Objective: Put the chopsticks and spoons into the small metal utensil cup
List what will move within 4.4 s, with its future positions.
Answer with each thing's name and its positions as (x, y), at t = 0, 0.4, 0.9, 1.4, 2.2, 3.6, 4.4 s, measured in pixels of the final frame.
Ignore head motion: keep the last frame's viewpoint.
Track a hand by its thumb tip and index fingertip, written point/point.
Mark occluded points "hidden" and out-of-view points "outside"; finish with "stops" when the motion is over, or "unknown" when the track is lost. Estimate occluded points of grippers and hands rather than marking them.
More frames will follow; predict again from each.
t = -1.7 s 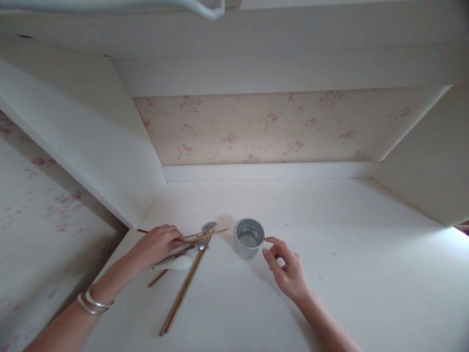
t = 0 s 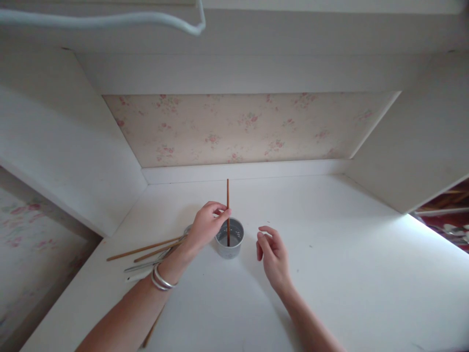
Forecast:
light wooden chopstick: (160, 251) (160, 251) (160, 251) (160, 251) (123, 246) (231, 212) (231, 213)
left hand: (231, 210)/(229, 211) (231, 212)/(228, 211) (228, 278)/(219, 287) (226, 308)/(236, 293) (228, 299)/(229, 298) (231, 281)/(218, 288) (232, 282)/(218, 290)
right hand: (260, 234)/(258, 231) (260, 235)/(257, 231) (263, 244)/(262, 241) (175, 250)/(176, 248) (147, 225)/(142, 222) (230, 200)/(227, 204) (248, 212)/(240, 212)

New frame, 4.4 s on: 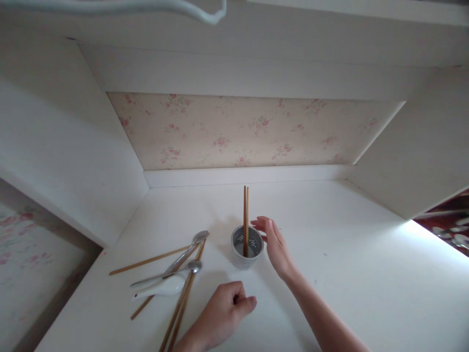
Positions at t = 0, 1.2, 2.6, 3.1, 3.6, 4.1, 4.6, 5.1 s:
light wooden chopstick: (152, 259) (158, 252) (240, 214) (242, 219) (245, 219) hidden hidden hidden
wooden chopstick: (178, 306) (178, 306) (178, 306) (178, 306) (178, 306) (178, 306) (178, 306) (184, 288)
left hand: (255, 298)/(240, 307) (159, 253)/(160, 257) (246, 211)/(246, 214) (248, 221)/(248, 225) (234, 253)/(228, 266) (247, 330)/(258, 316) outside outside
right hand: (268, 221)/(257, 220) (267, 230)/(259, 231) (266, 229)/(259, 230) (265, 230)/(257, 231) (269, 230)/(265, 229) (221, 296)/(211, 297) (184, 299)/(178, 300) (189, 287)/(180, 288)

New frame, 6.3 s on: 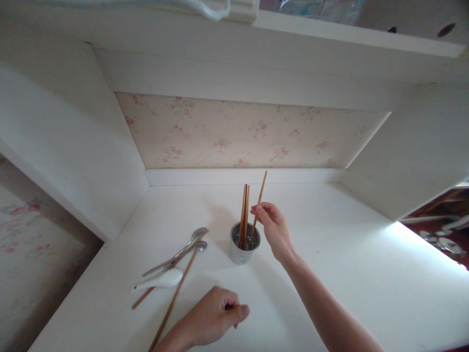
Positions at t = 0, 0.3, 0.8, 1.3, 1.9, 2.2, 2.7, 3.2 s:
wooden chopstick: (259, 206) (249, 216) (249, 215) hidden hidden hidden hidden hidden
wooden chopstick: (174, 297) (174, 297) (174, 297) (191, 264) (205, 299) (199, 278) (214, 246) (241, 198)
left hand: (247, 308)/(234, 329) (249, 305)/(235, 328) (249, 302)/(235, 324) (188, 269)/(184, 280) (201, 259)/(199, 271) (209, 252)/(206, 269) (219, 214)/(215, 229) (236, 185)/(236, 191)
right hand: (257, 205)/(256, 208) (248, 217)/(246, 220) (252, 230)/(252, 218) (240, 260)/(252, 221) (241, 255)/(249, 225) stops

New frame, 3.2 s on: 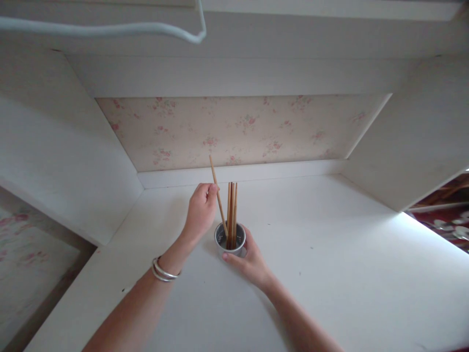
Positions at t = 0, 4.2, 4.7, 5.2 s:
small metal utensil cup: (230, 240) hidden (222, 246) (221, 246)
wooden chopstick: (219, 198) (228, 220) stops
brown wooden chopstick: hidden (165, 255) (174, 229) (248, 193)
right hand: (224, 255)/(234, 224) (165, 252)/(164, 252) (174, 237)/(170, 234) (237, 199)/(253, 176)

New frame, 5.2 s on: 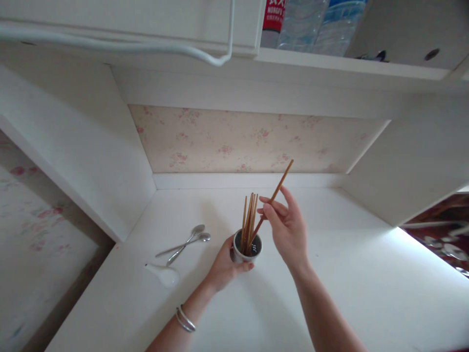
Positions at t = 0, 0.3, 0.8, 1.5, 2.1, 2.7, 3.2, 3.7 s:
brown wooden chopstick: (270, 202) (270, 210) (253, 223) stops
round-bowled metal spoon: (185, 244) (185, 244) (185, 244) (185, 244) (188, 241) (188, 212) (235, 225) (240, 228)
left hand: (255, 267)/(246, 234) (257, 268)/(245, 236) (256, 268)/(243, 236) (257, 270)/(249, 237) (193, 245)/(196, 246) (198, 212)/(195, 211) (243, 225)/(241, 227) (246, 231)/(244, 233)
right hand: (265, 207)/(277, 188) (270, 210)/(264, 209) (256, 221)/(250, 227) (243, 262)/(257, 230) stops

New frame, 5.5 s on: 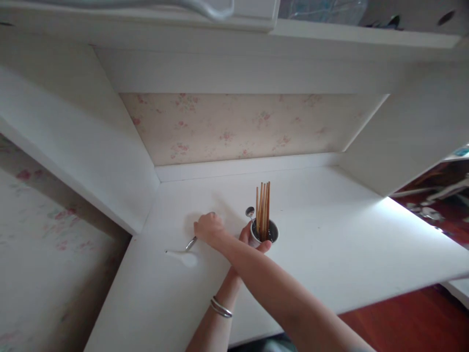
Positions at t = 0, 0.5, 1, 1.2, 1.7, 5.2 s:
small metal utensil cup: (264, 234) (264, 234) (259, 237) (269, 234) (266, 235) (293, 206)
oval metal spoon: (196, 238) (200, 227) (269, 210) (296, 207) (277, 223) (303, 197)
left hand: (270, 242)/(258, 219) (270, 243)/(259, 220) (274, 241)/(263, 219) (275, 243)/(265, 222) (273, 243)/(261, 222) (250, 263)/(242, 279)
right hand: (195, 224)/(199, 226) (197, 222)/(199, 225) (267, 212)/(263, 208) (295, 205)/(291, 206) (271, 222)/(272, 216) (286, 213)/(294, 199)

